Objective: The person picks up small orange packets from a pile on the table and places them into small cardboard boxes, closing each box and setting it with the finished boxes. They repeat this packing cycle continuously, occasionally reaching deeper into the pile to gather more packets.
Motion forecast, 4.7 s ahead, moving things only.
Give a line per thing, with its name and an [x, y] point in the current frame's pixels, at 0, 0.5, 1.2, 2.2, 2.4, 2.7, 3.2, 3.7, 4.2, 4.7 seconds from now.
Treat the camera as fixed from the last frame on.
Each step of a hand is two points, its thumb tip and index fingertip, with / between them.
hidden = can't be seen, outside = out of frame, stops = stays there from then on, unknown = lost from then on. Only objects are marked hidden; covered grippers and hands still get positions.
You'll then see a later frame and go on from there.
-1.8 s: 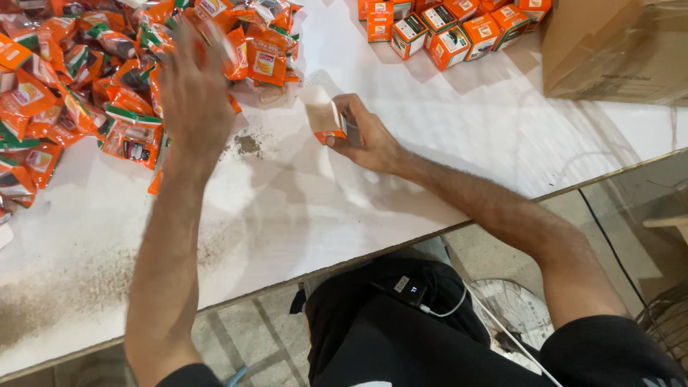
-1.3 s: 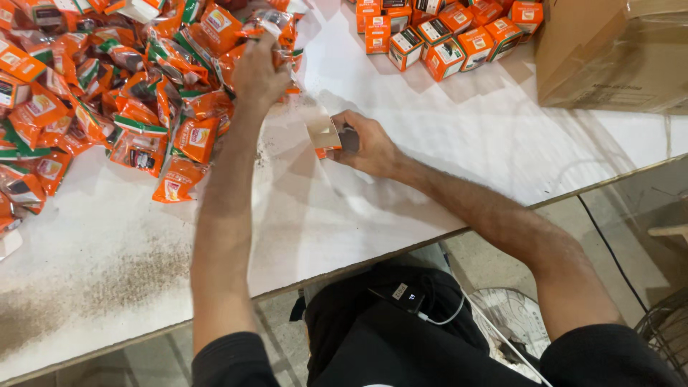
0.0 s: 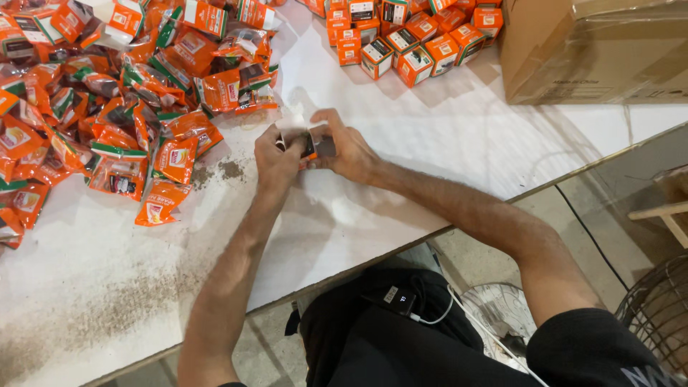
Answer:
small orange cardboard box: [306, 145] [305, 153] [312, 148] [367, 19] [394, 25] stops
small orange cardboard box: [203, 14] [203, 14] [203, 14] [203, 14] [258, 61] [324, 117] [319, 122] [310, 144] [312, 144] [305, 146]
orange and green plastic packet: [258, 99] [258, 99] [258, 99] [258, 99] [258, 99] [267, 104] [280, 110] [260, 140] [308, 142] hidden
left hand: [300, 137]/[299, 132] [289, 139]/[289, 141] [305, 156]/[302, 147] [228, 40]/outside unknown
right hand: [309, 168]/[313, 125] [314, 164]/[299, 143] [309, 168]/[309, 128] [332, 82]/[359, 37] [324, 109]/[342, 62] [317, 135]/[316, 99] [313, 146]/[317, 111] [315, 169]/[311, 133] [310, 172]/[308, 133] [313, 168]/[304, 131]

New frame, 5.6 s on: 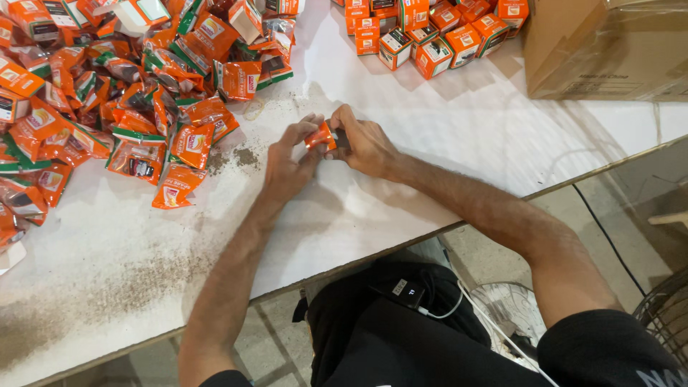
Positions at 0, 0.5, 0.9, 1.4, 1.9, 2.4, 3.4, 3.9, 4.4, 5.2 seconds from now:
small orange cardboard box: [245, 20] [245, 20] [286, 71] [325, 119] [325, 136] [325, 131] [314, 137] [323, 138] [329, 136] [316, 139]
orange and green plastic packet: [238, 81] [238, 81] [238, 81] [242, 77] [286, 130] [306, 120] [307, 132] hidden hidden hidden
left hand: [323, 145]/[318, 131] [321, 153]/[321, 141] [246, 19]/[245, 18] [243, 103]/[243, 68] [305, 132]/[287, 114] [321, 142]/[316, 131] [297, 136]/[308, 127] [312, 138]/[314, 121] [321, 151]/[319, 140] [152, 57]/[126, 20]
right hand: [325, 155]/[337, 123] [326, 151]/[319, 114] [344, 117]/[354, 59] [325, 141]/[327, 103] [325, 158]/[325, 123] [321, 159]/[319, 126] [324, 157]/[317, 131] [320, 155]/[330, 118] [320, 155]/[330, 119] [330, 156]/[319, 139]

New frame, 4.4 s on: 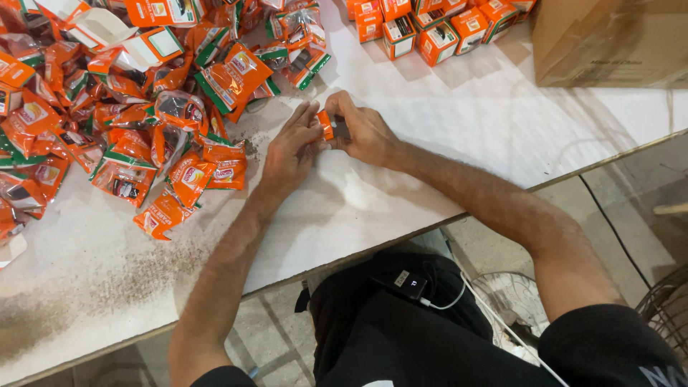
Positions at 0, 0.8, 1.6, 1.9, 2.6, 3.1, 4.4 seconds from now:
small orange cardboard box: hidden hidden [375, 56] [336, 112] [326, 119] [323, 118] [333, 122]
orange and green plastic packet: [306, 66] [306, 66] [306, 66] [310, 59] [320, 117] [322, 120] hidden
left hand: [322, 141]/[320, 130] [147, 44]/[119, 5] [308, 85]/[316, 57] [304, 81]/[313, 48] [323, 135]/[322, 118] [324, 111]/[322, 99] [329, 136]/[326, 127]
right hand: [321, 146]/[331, 108] [331, 146]/[320, 129] [361, 76]/[411, 27] [333, 130]/[338, 80] [324, 152]/[323, 114] [330, 146]/[334, 93] [325, 140]/[334, 113]

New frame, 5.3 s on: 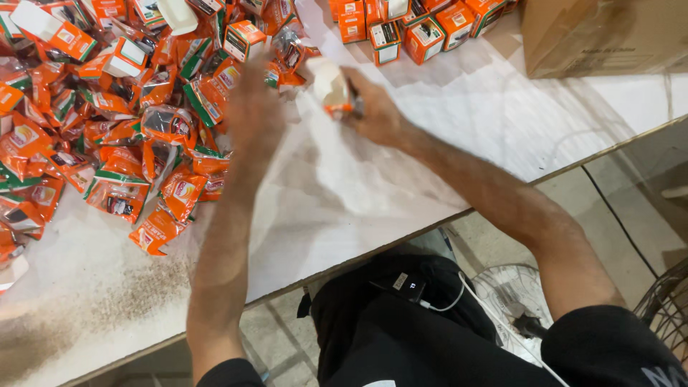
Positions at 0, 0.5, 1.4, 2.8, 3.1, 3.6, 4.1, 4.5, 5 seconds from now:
small orange cardboard box: [337, 95] [321, 130] [314, 128] [316, 128] [312, 126] [316, 128] stops
orange and green plastic packet: [217, 89] [274, 106] [304, 121] hidden hidden hidden hidden hidden hidden
left hand: [276, 98]/[261, 56] [285, 127]/[269, 121] [312, 113]/[304, 105] [303, 141]/[304, 121] [304, 120]/[301, 105] [305, 104]/[307, 104] [316, 130]/[316, 113] [314, 130]/[314, 122] [322, 142]/[316, 129]
right hand: [332, 116]/[334, 68] [325, 152]/[324, 119] [322, 148]/[312, 116] [320, 143]/[324, 111] [318, 140]/[320, 109] [325, 140]/[313, 106] [320, 137]/[327, 103] stops

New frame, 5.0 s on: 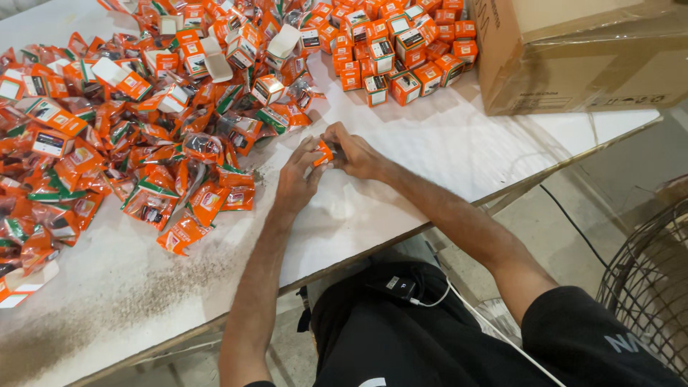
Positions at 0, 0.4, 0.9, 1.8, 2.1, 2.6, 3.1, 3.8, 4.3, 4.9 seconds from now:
small orange cardboard box: [326, 153] [325, 151] [362, 86] stops
small orange cardboard box: [268, 89] [268, 89] [268, 89] [323, 139] [327, 152] [325, 150] [316, 154] [323, 151] stops
orange and green plastic packet: [284, 116] [284, 116] [284, 116] [289, 124] [315, 143] [319, 150] [311, 153] hidden hidden hidden
left hand: [326, 166]/[321, 155] [323, 164]/[322, 160] [293, 112]/[272, 87] [295, 133]/[286, 118] [318, 153]/[310, 149] [318, 146]/[310, 143] [299, 157]/[308, 148] [316, 159]/[313, 145] [305, 151]/[306, 143] [313, 171]/[319, 156]
right hand: [326, 164]/[328, 135] [324, 170]/[320, 134] [361, 98]/[362, 66] [327, 158]/[323, 131] [325, 169]/[318, 145] [322, 172]/[319, 147] [322, 168]/[316, 146] [319, 166]/[326, 139] [319, 168]/[319, 142] [319, 170]/[314, 142]

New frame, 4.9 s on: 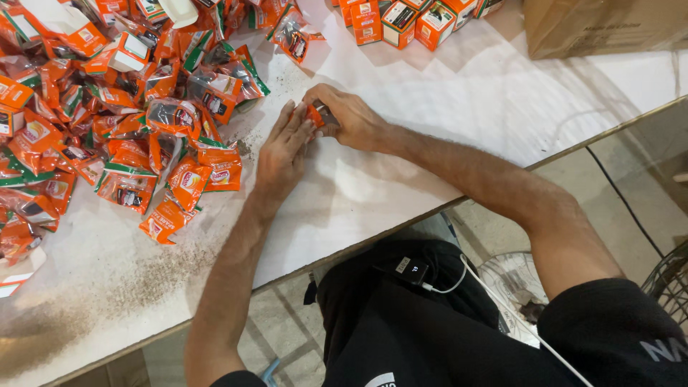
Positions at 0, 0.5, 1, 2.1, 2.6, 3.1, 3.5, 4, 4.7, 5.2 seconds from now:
small orange cardboard box: [320, 116] outside hidden hidden hidden hidden hidden hidden hidden hidden
small orange cardboard box: hidden hidden [338, 29] [319, 111] [308, 110] [307, 111] [304, 111] [304, 117] [315, 115] [319, 77]
orange and green plastic packet: [294, 38] [294, 38] hidden [307, 107] [304, 109] [306, 111] [305, 113] hidden hidden hidden
left hand: [308, 137]/[314, 120] [264, 23]/outside [307, 37]/[305, 12] [311, 124]/[297, 109] [297, 107]/[282, 93] [309, 128]/[289, 99] [303, 101]/[290, 103] [292, 108]/[288, 110] [313, 125]/[311, 116] [270, 99]/[261, 78]
right hand: [316, 136]/[306, 102] [334, 58]/outside [340, 66]/[353, 8] [312, 138]/[310, 96] [315, 140]/[308, 93] [316, 139]/[307, 92] [313, 135]/[309, 79] [313, 140]/[302, 108] [315, 136]/[318, 94] [325, 83]/[319, 57]

